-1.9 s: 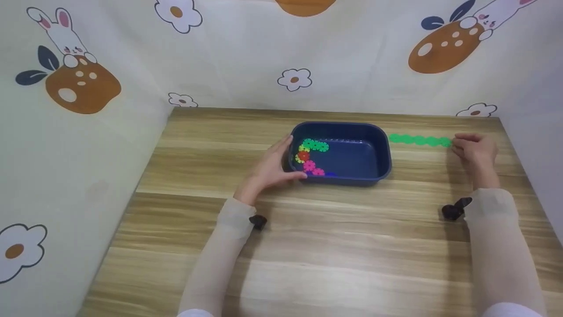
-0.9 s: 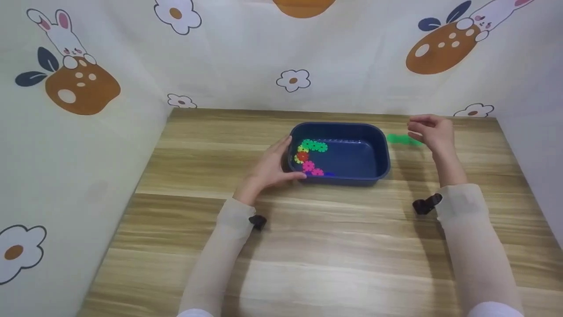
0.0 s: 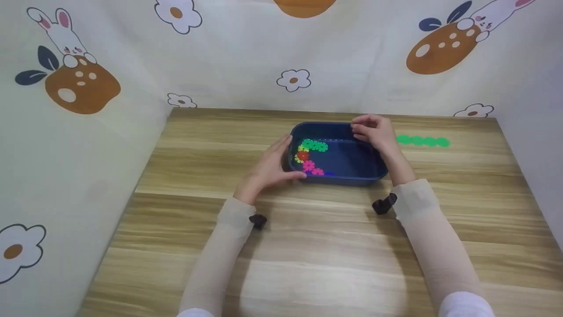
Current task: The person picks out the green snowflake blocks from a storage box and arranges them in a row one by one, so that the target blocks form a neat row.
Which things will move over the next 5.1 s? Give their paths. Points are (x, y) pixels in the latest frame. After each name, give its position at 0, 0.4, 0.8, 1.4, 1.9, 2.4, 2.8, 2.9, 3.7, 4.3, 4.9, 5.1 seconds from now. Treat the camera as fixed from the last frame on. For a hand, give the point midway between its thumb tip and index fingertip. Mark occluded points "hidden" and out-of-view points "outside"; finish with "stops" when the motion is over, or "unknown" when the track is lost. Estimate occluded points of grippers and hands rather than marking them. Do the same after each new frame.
green snowflake block: (322, 147) (322, 147) (322, 147) (320, 148) (321, 150) (319, 149) (319, 148) (319, 147) (319, 144) (339, 128) (378, 119) (392, 117)
right hand: (349, 127) (334, 133) (323, 138) (319, 149) (319, 153) (316, 151) (318, 147) (319, 146) (317, 141) (339, 127) (378, 119) (392, 117)

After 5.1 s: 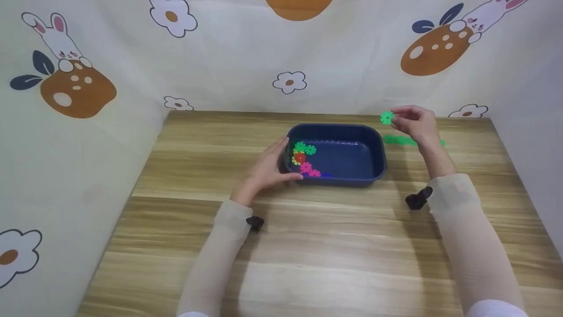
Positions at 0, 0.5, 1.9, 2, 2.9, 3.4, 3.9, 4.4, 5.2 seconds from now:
green snowflake block: (387, 118) (417, 118) (456, 134) (456, 135) (453, 143) (452, 144) hidden hidden (452, 145)
right hand: (387, 118) (418, 118) (455, 136) (455, 137) (453, 144) (454, 143) (448, 136) (426, 127) (353, 126)

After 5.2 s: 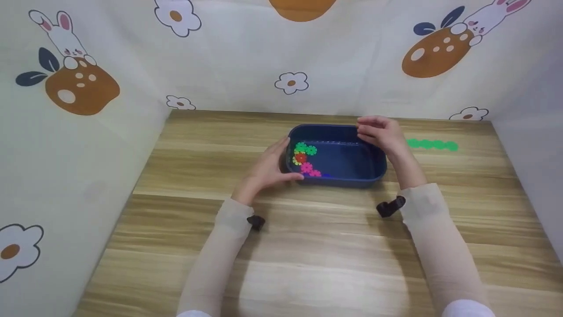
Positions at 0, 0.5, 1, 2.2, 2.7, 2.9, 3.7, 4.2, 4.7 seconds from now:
green snowflake block: (301, 147) (301, 147) (301, 147) (300, 144) (299, 144) (298, 145) (302, 142) (322, 128) (366, 113)
right hand: (354, 126) (324, 137) (305, 145) (299, 145) (301, 142) (300, 142) (301, 139) (323, 125) (365, 113)

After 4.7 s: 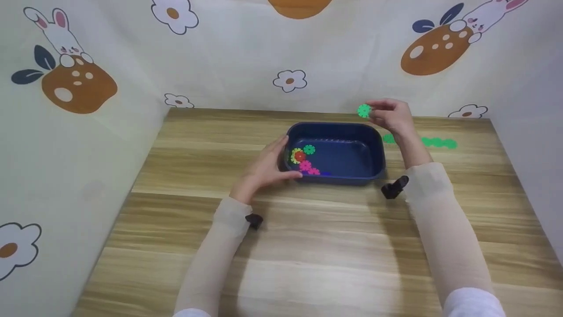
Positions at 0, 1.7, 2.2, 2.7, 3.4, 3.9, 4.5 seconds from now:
green snowflake block: (364, 111) (468, 137) (466, 145) stops
right hand: (363, 111) (465, 138) (466, 145) (465, 146) (463, 137) (447, 130) (425, 127)

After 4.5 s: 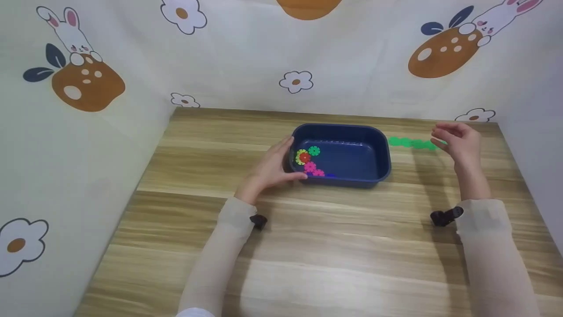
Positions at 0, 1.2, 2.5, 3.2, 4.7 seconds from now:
green snowflake block: (314, 151) (314, 151) (313, 151) (313, 153) (325, 140)
right hand: (432, 130) (357, 132) (310, 153) (310, 154) (324, 139)

